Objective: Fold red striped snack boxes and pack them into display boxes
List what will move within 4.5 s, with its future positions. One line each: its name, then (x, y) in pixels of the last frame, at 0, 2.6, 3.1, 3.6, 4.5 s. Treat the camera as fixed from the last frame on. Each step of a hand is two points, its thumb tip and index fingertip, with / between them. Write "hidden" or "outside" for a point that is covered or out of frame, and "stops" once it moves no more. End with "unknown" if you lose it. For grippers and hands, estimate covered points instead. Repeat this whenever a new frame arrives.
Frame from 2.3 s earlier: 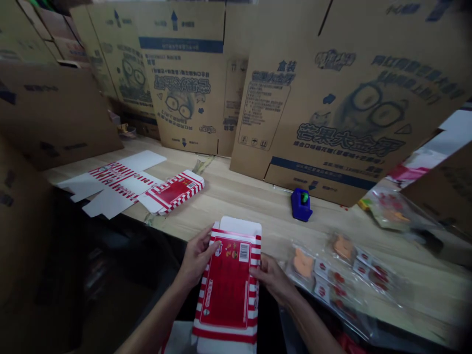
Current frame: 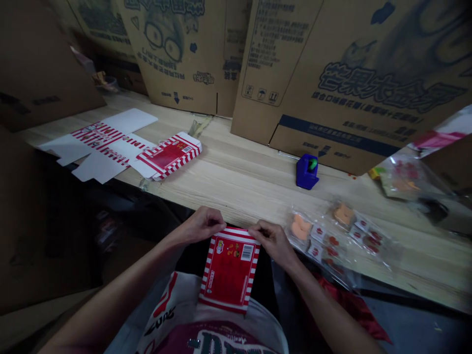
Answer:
red striped snack box: (230, 267) (218, 250) (221, 189) (222, 188) (229, 201)
clear snack packet: (319, 245) (319, 245) (317, 241) (284, 189) (263, 200)
left hand: (225, 229)/(223, 234) (244, 226)/(246, 223) (203, 196)/(193, 187) (226, 204)/(225, 174) (242, 217)/(234, 186)
right hand: (250, 231)/(250, 237) (237, 227)/(240, 214) (309, 216)/(308, 219) (285, 168)/(282, 168) (261, 205)/(267, 197)

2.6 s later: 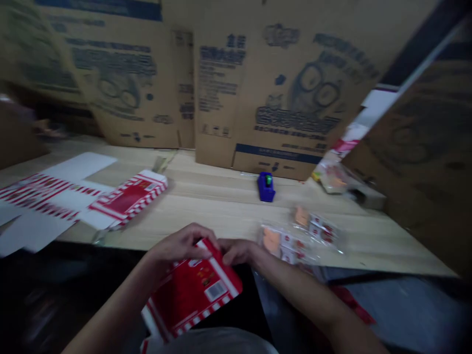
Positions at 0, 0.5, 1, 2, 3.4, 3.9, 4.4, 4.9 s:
red striped snack box: (190, 292) (191, 221) (193, 217) (202, 230) (220, 264) (219, 255) (219, 247) (224, 251)
clear snack packet: (286, 246) (286, 250) (249, 209) (232, 223) hidden hidden hidden hidden
left hand: (211, 258)/(215, 253) (172, 234)/(161, 226) (200, 235)/(195, 204) (217, 245)/(204, 214) (214, 234)/(216, 239) unknown
right hand: (208, 259)/(212, 243) (276, 227)/(276, 230) (247, 189)/(245, 188) (232, 228)/(237, 218) (240, 234)/(235, 238) unknown

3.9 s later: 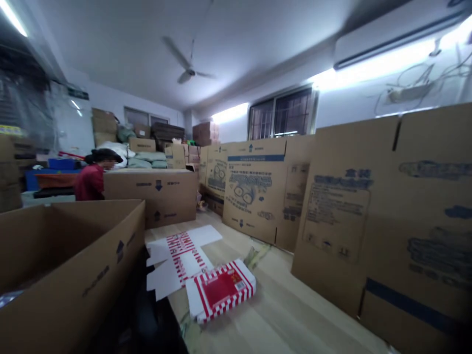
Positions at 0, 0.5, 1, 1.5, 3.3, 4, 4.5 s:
red striped snack box: outside outside outside outside (345, 353) (332, 333) (332, 333)
red striped snack box: (221, 288) (221, 288) (221, 288) (221, 288) (224, 285) (234, 290) outside

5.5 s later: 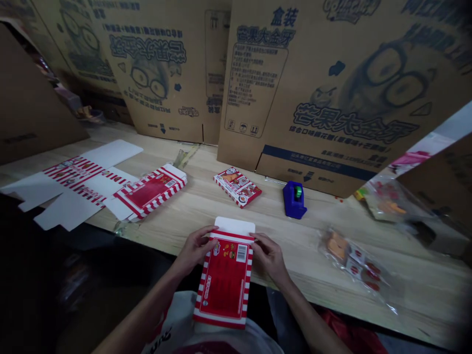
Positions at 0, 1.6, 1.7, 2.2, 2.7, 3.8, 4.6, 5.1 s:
red striped snack box: (227, 275) (224, 282) (229, 273) (220, 261) (218, 263) (229, 266) (233, 271) (234, 263)
left hand: (217, 240)/(220, 229) (217, 241)/(218, 237) (217, 233)/(217, 228) (222, 221)/(221, 217) (233, 217)/(231, 216) (250, 222)/(246, 221) (249, 221)/(245, 220) (250, 232)/(249, 234)
right hand: (253, 242)/(249, 236) (262, 238)/(261, 231) (307, 207)/(302, 207) (304, 200)/(301, 204) unknown

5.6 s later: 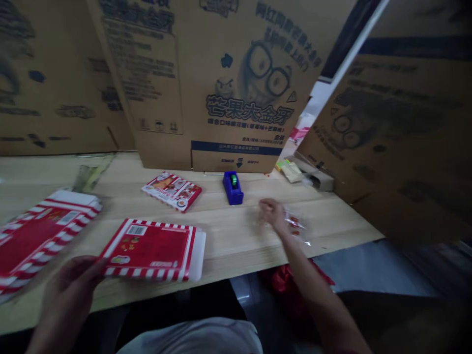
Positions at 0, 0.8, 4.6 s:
red striped snack box: (153, 250) (157, 254) (187, 279)
clear snack packet: (288, 223) (221, 243) hidden
left hand: (110, 253)/(106, 259) (163, 276)/(163, 230) (173, 263)/(173, 266)
right hand: (258, 205)/(258, 206) (220, 209)/(221, 211) (200, 262)/(193, 263)

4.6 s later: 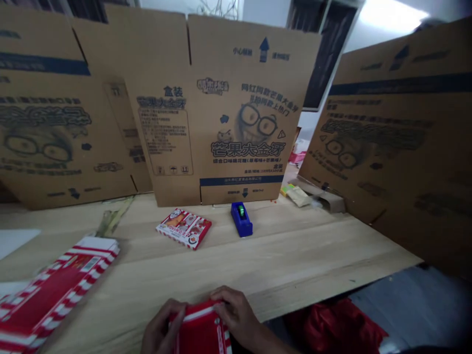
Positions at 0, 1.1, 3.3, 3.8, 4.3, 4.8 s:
red striped snack box: (201, 332) outside (196, 218) stops
red striped snack box: (52, 290) (52, 290) outside (17, 299) (50, 275) (162, 302)
left hand: (187, 311)/(187, 316) (189, 309)/(185, 314) (76, 294)/(44, 278) unknown
right hand: (215, 309)/(207, 311) (250, 233)/(251, 237) unknown

